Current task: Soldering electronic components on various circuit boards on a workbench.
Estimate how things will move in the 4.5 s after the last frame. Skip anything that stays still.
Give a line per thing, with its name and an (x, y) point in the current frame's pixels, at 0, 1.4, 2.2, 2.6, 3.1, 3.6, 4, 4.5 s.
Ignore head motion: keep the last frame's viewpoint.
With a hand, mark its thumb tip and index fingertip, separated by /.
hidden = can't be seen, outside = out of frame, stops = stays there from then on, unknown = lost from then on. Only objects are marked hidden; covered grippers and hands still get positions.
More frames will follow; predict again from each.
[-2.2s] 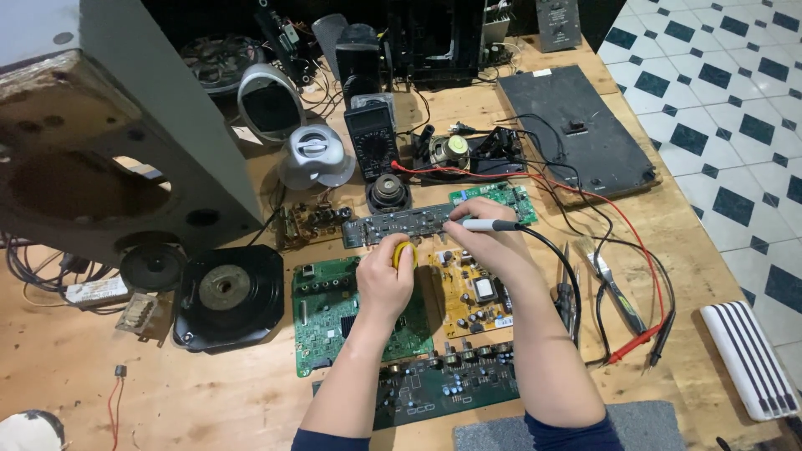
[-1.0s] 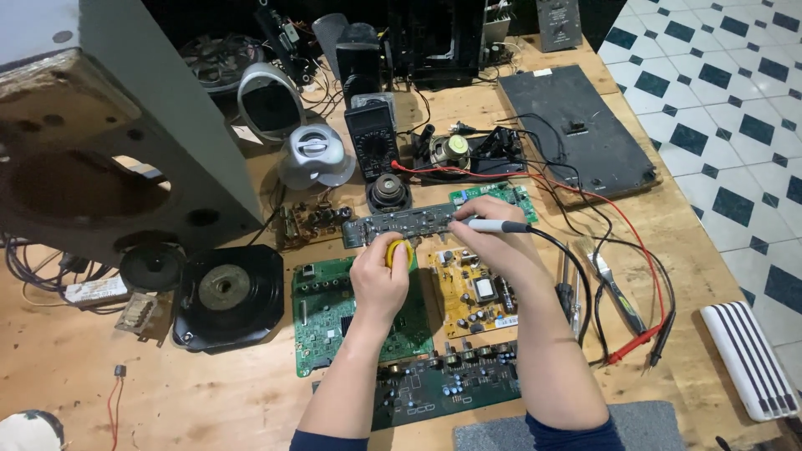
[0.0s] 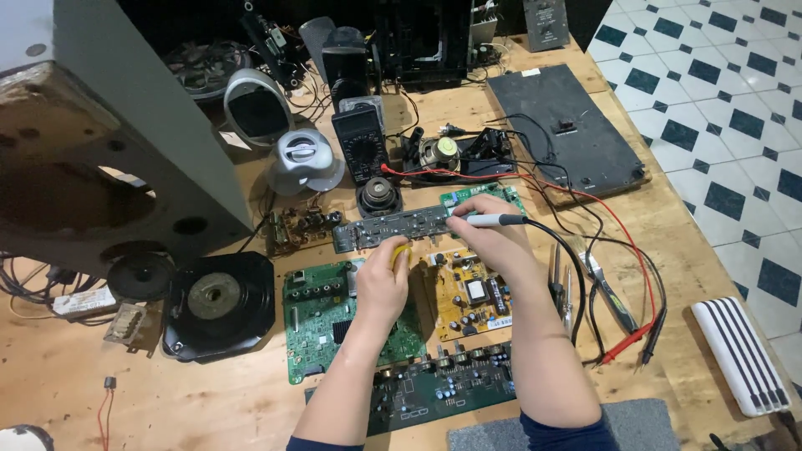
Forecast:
yellow solder wire spool: (400, 254) (406, 255) (419, 259) (424, 261) stops
left hand: (404, 252)/(406, 241) (411, 252)/(413, 241) (425, 259)/(426, 249) (429, 261)/(429, 251) (428, 260)/(429, 249) (428, 260)/(429, 249) (433, 263)/(434, 252) (434, 263)/(435, 253)

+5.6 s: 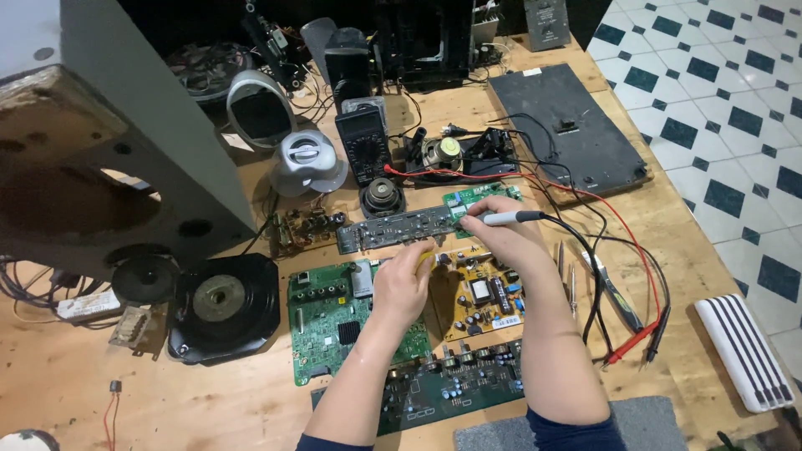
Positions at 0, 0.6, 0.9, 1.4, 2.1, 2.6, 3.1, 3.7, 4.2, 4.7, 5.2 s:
grey soldering iron with black cord: (501, 218) (496, 220) (536, 208) (507, 224) (532, 213) (535, 211) (546, 208) (561, 204) (617, 211) (528, 203) (533, 200)
yellow solder wire spool: (424, 258) (426, 261) (409, 259) (408, 272) (418, 270) (411, 269) (419, 271) (425, 271) (409, 247) (433, 217) (438, 214)
left hand: (429, 257)/(433, 245) (434, 260)/(435, 250) (409, 249)/(414, 237) (402, 259)/(406, 246) (414, 257)/(414, 243) (401, 258)/(402, 245) (415, 258)/(414, 245) (422, 261)/(421, 244) (409, 240)/(413, 222) (435, 212)/(438, 196) (443, 208)/(446, 196)
right hand: (460, 224)/(465, 219) (458, 226)/(461, 222) (484, 201)/(483, 215) (453, 236)/(447, 217) (481, 207)/(488, 224) (485, 203)/(496, 221) (495, 200)/(505, 217) (508, 195)/(516, 211) (583, 180)/(540, 186) (489, 206)/(494, 194) (493, 197)/(496, 196)

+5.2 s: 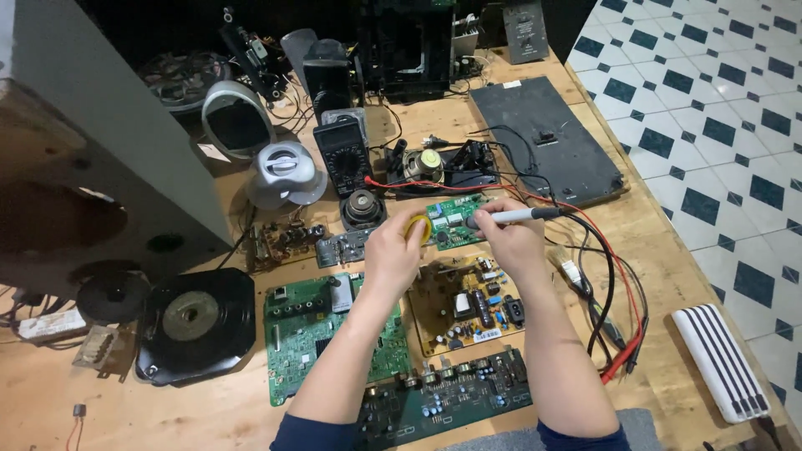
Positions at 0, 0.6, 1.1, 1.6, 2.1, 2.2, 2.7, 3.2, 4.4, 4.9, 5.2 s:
yellow solder wire spool: (417, 229) (408, 237) (409, 239) (408, 240) (414, 246) (415, 246) (420, 249) (418, 244) (409, 239) (409, 240) (416, 234)
left hand: (422, 224)/(426, 211) (412, 231)/(415, 219) (411, 232)/(414, 221) (409, 234)/(412, 223) (418, 239)/(421, 228) (417, 240)/(421, 228) (421, 242)/(425, 231) (416, 237)/(423, 225) (408, 234)/(412, 223) (411, 233)/(412, 223) (418, 226)/(420, 216)
right hand: (472, 212)/(476, 211) (474, 215)/(477, 211) (472, 217)/(475, 214) (466, 219)/(471, 215) (472, 220)/(474, 217) (472, 220)/(475, 216) (479, 219)/(479, 215) (480, 216)/(483, 209) (474, 217)/(476, 211) (477, 217)/(479, 210) (488, 217)/(491, 207)

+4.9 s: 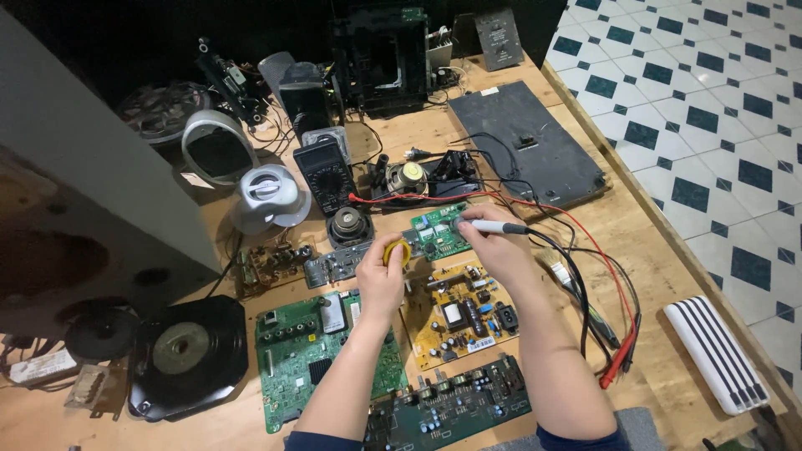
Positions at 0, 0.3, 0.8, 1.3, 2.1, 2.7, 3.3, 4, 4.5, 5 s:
grey soldering iron with black cord: (489, 227) (505, 222) (506, 218) (503, 219) (509, 218) (505, 218) (518, 215) stops
yellow solder wire spool: (396, 253) (402, 247) (404, 233) (404, 237) (415, 242) (419, 241) (434, 228) (436, 230) stops
left hand: (397, 246)/(398, 236) (403, 239)/(405, 228) (404, 225)/(407, 213) (404, 229)/(406, 219) (417, 234)/(421, 224) (421, 235)/(425, 224) (436, 224)/(439, 213) (438, 226)/(442, 215) stops
right hand: (461, 226)/(462, 219) (471, 225)/(474, 215) (471, 221)/(472, 210) (470, 217)/(473, 208) (479, 218)/(480, 208) (474, 218)/(477, 208) (485, 216)/(487, 205) stops

